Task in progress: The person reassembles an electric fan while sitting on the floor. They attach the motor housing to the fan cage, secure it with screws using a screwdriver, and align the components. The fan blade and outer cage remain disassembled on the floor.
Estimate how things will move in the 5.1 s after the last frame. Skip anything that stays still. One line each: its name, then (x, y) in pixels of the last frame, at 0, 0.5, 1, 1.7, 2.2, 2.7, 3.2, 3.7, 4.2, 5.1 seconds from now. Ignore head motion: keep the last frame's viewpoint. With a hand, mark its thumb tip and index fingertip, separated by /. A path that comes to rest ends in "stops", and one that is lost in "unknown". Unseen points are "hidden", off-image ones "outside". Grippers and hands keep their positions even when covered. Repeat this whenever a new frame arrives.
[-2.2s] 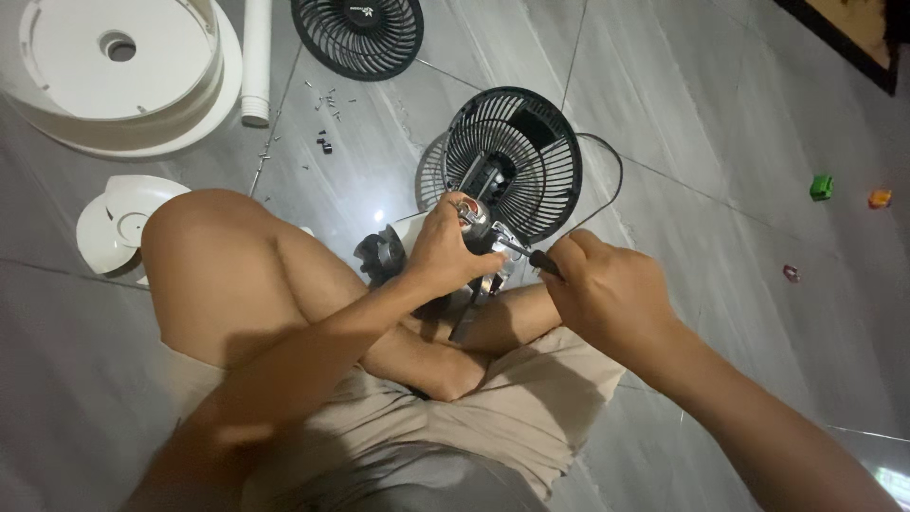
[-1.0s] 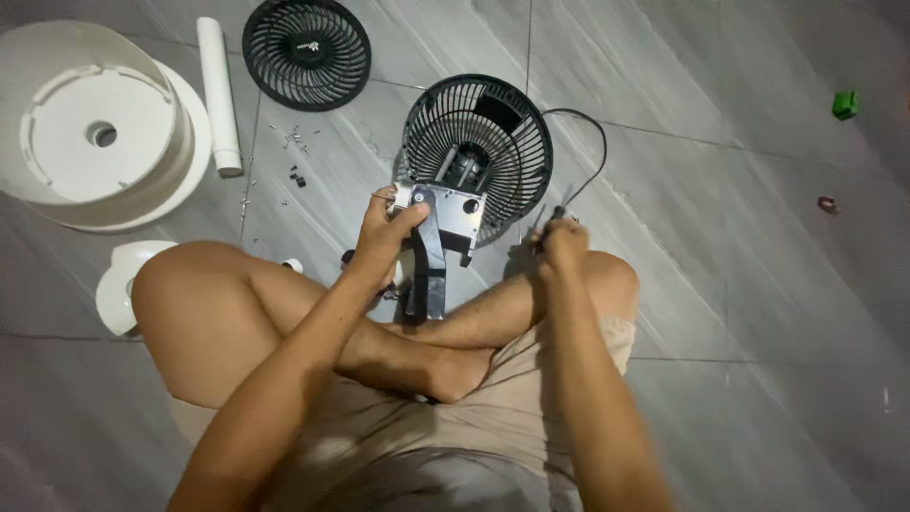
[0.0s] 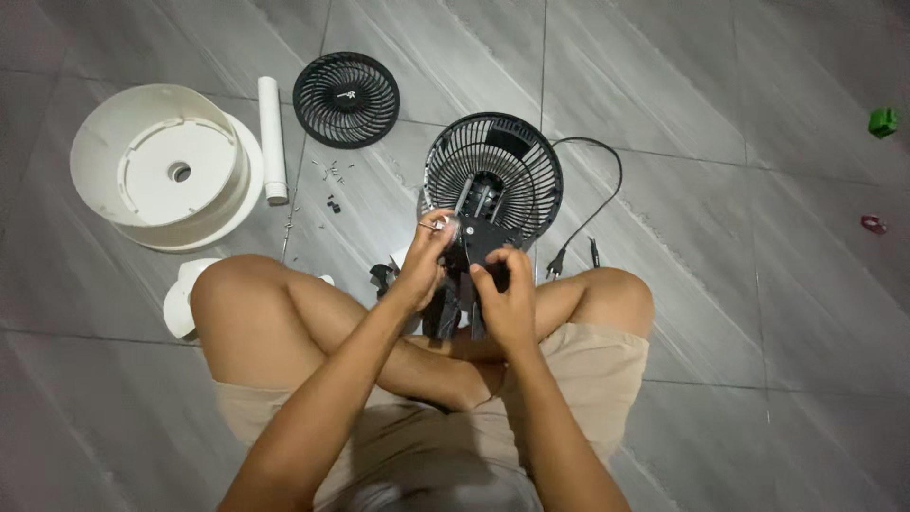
fan motor with black bracket: (464, 242) (462, 251) (469, 260) (483, 256) (476, 269) (466, 268) (458, 277) (457, 279) (454, 281) (463, 284)
left hand: (448, 226)/(451, 214) (462, 244)/(447, 224) (484, 263)/(459, 228) (459, 266)/(457, 245) (451, 271)/(448, 254) (461, 281)/(447, 242) (472, 293)/(454, 247) (470, 293)/(454, 253) (475, 294)/(450, 254) (485, 303)/(458, 258)
right hand: (476, 266)/(492, 258) (479, 275)/(494, 269) (487, 270)/(489, 266) (517, 273)/(508, 257) (511, 280)/(508, 274) (496, 283)/(500, 271) (494, 284)/(499, 271) (491, 287)/(498, 269) (493, 281)/(493, 282) (502, 284)/(498, 288)

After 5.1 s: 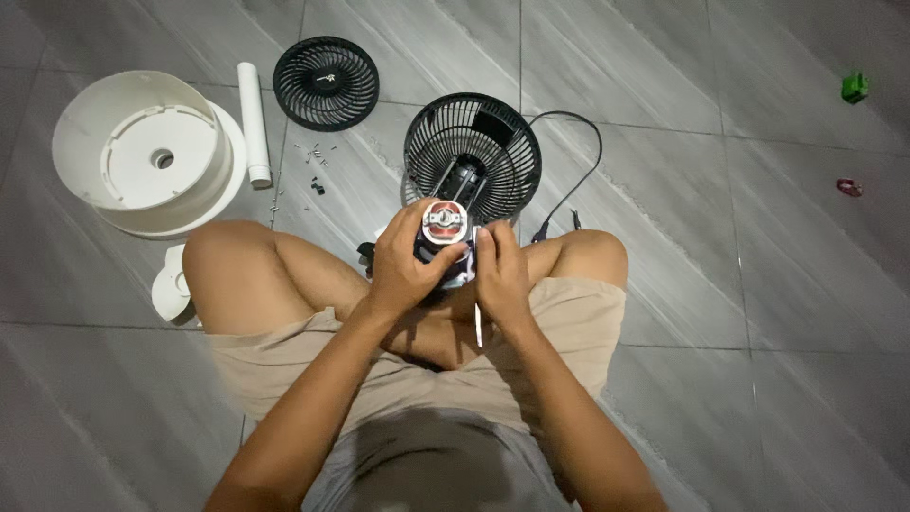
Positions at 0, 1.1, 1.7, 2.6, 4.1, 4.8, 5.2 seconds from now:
fan motor with black bracket: (445, 232) (442, 240) (438, 237) (428, 240) (447, 228) (455, 220) (451, 206)
black rear fan cage: (472, 158) (470, 183) (480, 186) (474, 186) stops
left hand: (464, 245)/(436, 203) (434, 227)/(442, 218) (429, 226)/(435, 222) (447, 241)/(427, 222) (410, 224)/(427, 210) (411, 213)/(428, 200) (430, 207)/(437, 185)
right hand: (484, 233)/(482, 239) (471, 248)/(477, 221) (471, 260)/(479, 232) (465, 259)/(471, 257) (484, 243)/(476, 243) (486, 241)/(478, 243) (484, 236)/(486, 239)

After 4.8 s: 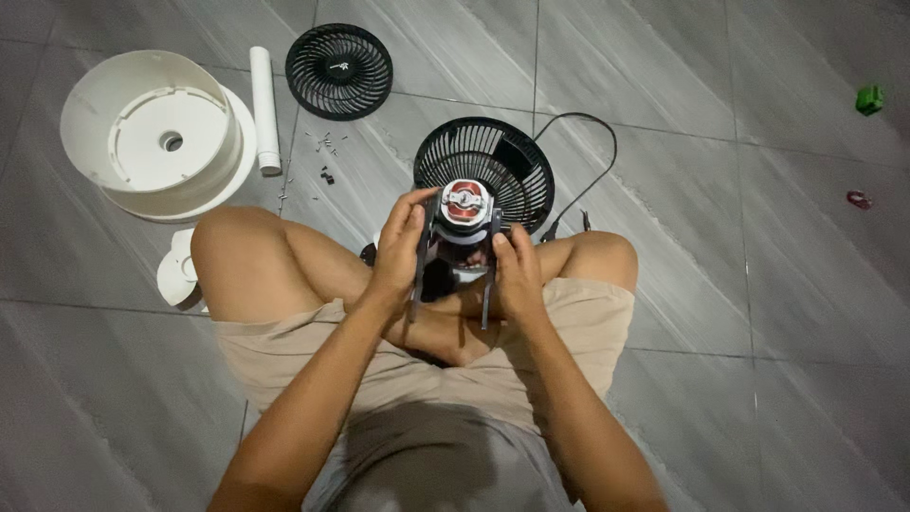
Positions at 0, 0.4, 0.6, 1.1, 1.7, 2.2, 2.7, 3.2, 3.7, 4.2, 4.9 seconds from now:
fan motor with black bracket: (465, 213) (462, 198) (473, 191) (510, 189) (516, 177) (502, 186) (499, 187) (507, 185) (506, 185) (507, 189) (504, 196)
black rear fan cage: (483, 181) (485, 184) (485, 184) (477, 190) (480, 193) (482, 199) (486, 195) (490, 198) (489, 195) (486, 192) (481, 192)
left hand: (421, 205)/(439, 191) (441, 199)/(449, 177) (455, 185)/(463, 165) (483, 174)/(491, 157) (431, 278)/(414, 212) (422, 280)/(414, 219) (428, 212)/(418, 203) (430, 222)/(415, 210) (425, 213)/(414, 202) (422, 206)/(410, 195) (413, 211)/(423, 194)
right hand: (495, 236)/(486, 237) (494, 230)/(495, 233) (494, 224)/(512, 206) (492, 196)/(513, 165) (501, 174)/(526, 156) (490, 186)/(514, 166) (486, 188)/(514, 162) (492, 186)/(515, 162) (493, 185)/(516, 160) (492, 191)/(518, 165) (490, 196)/(515, 174)

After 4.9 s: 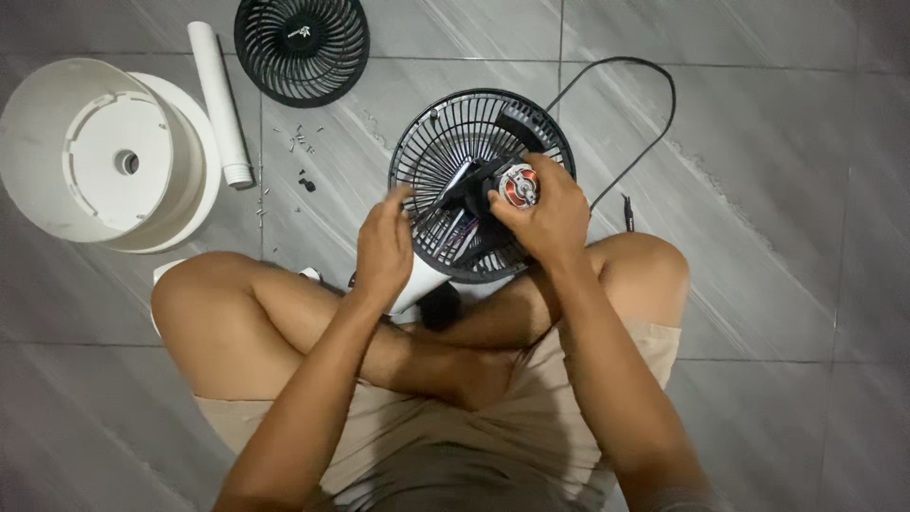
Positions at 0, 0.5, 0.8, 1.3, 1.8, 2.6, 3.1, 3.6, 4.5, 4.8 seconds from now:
fan motor with black bracket: (510, 191) (506, 191) (498, 190) (497, 188) (484, 184) (489, 172) (502, 172) (507, 169) (507, 168) (513, 164)
black rear fan cage: (482, 185) (479, 187) (478, 187) (480, 186) (485, 190) (490, 183) (498, 171) (500, 168) (505, 172) (508, 170)
white housing with black control panel: (419, 282) (417, 286) (415, 289) (416, 289) (413, 288) (429, 269) (430, 249) (425, 248) (426, 264) (430, 246)
left hand: (401, 217)/(411, 191) (401, 225)/(421, 212) (402, 229)/(422, 210) (401, 232)/(421, 220) (404, 208)/(408, 188) (446, 291)/(395, 183) (443, 286)/(389, 179) (437, 287)/(390, 202) (430, 291)/(402, 222) (438, 278)/(397, 216)
right hand: (492, 193)/(525, 157) (489, 196)/(522, 154) (481, 197)/(512, 156) (478, 196)/(506, 151) (465, 190)/(496, 156) (471, 172)/(503, 142) (483, 174)/(513, 140) (488, 172)/(522, 137) (491, 169)/(521, 141) (495, 161)/(530, 136)

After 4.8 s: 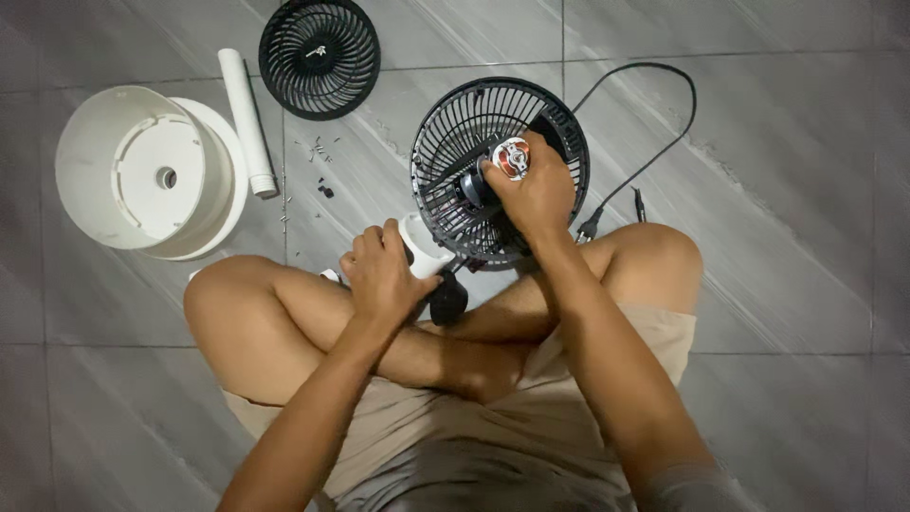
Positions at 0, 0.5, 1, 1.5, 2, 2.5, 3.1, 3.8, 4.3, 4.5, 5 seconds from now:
fan motor with black bracket: (503, 166) (500, 167) (498, 167) (492, 166) (496, 165) (498, 172) (497, 168) (487, 166) (486, 151) stops
black rear fan cage: (499, 172) (497, 169) (497, 168) (490, 168) (488, 168) (487, 172) (490, 170) (488, 163) (487, 151) stops
white housing with black control panel: (422, 249) (415, 243) (412, 235) (408, 232) (405, 231) (402, 257) (404, 256) (422, 249) (432, 239) (436, 244) (440, 248)
left hand: (436, 281)/(393, 222) (432, 270)/(389, 213) (428, 263)/(390, 207) (428, 256)/(387, 202) (419, 252)/(381, 204) (428, 256)/(423, 199) (434, 253)/(412, 196) (442, 272)/(393, 174) (446, 263)/(421, 222) (450, 267)/(422, 225) (459, 258)/(428, 222)
right hand: (485, 164)/(519, 138) (484, 166)/(519, 135) (480, 168)/(515, 134) (474, 169)/(508, 136) (477, 165)/(507, 141) (476, 172)/(505, 148) (477, 170)/(507, 141) (471, 173)/(497, 138) (471, 162)/(492, 119) stops

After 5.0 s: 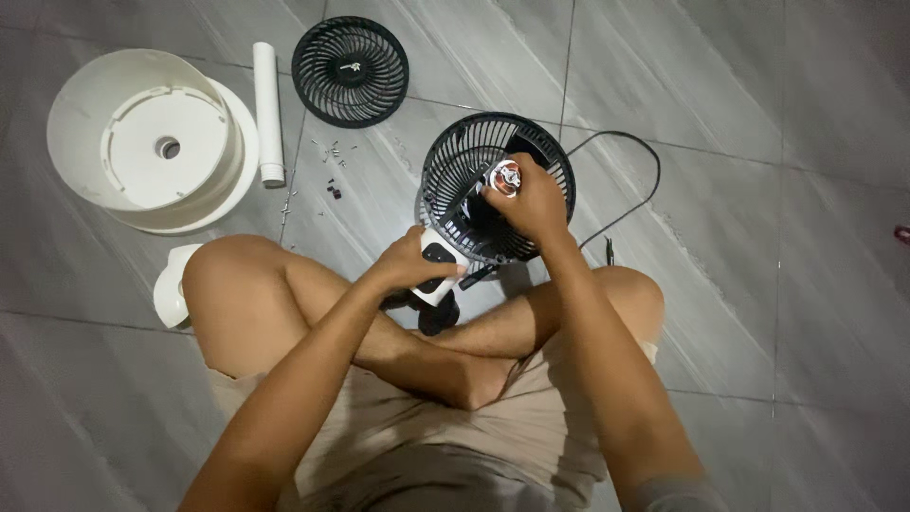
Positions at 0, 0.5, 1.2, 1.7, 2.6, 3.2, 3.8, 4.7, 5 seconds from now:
fan motor with black bracket: (499, 183) (496, 193) (473, 165) (471, 146) (455, 127) (449, 142) (429, 164) (420, 165) (421, 167)
black rear fan cage: (499, 186) (488, 191) (471, 165) (467, 149) (454, 133) (448, 147) (428, 167) (416, 166) (414, 162)
white housing with black control panel: (438, 265) (420, 268) (441, 267) (451, 253) (486, 232) (497, 241) (491, 255) (478, 256) (480, 255)
black mount with small metal motor: (390, 284) (390, 284) (390, 284) (390, 284) (456, 295) (520, 284) (518, 283) hidden hidden
left hand: (458, 274)/(427, 242) (441, 183)/(439, 180) (421, 184)/(411, 182) (424, 180)/(409, 175) (432, 183)/(435, 189) (444, 204)/(438, 205) (435, 230)/(425, 226) (376, 204)/(363, 188) (376, 200)/(356, 187)
right hand: (486, 190)/(508, 162) (504, 188)/(544, 147) (533, 161)/(544, 138) (538, 222)/(541, 225) (467, 304)/(462, 298) (530, 280)/(519, 269) (537, 192)/(543, 173) (403, 189)/(421, 142) (403, 190)/(422, 142)

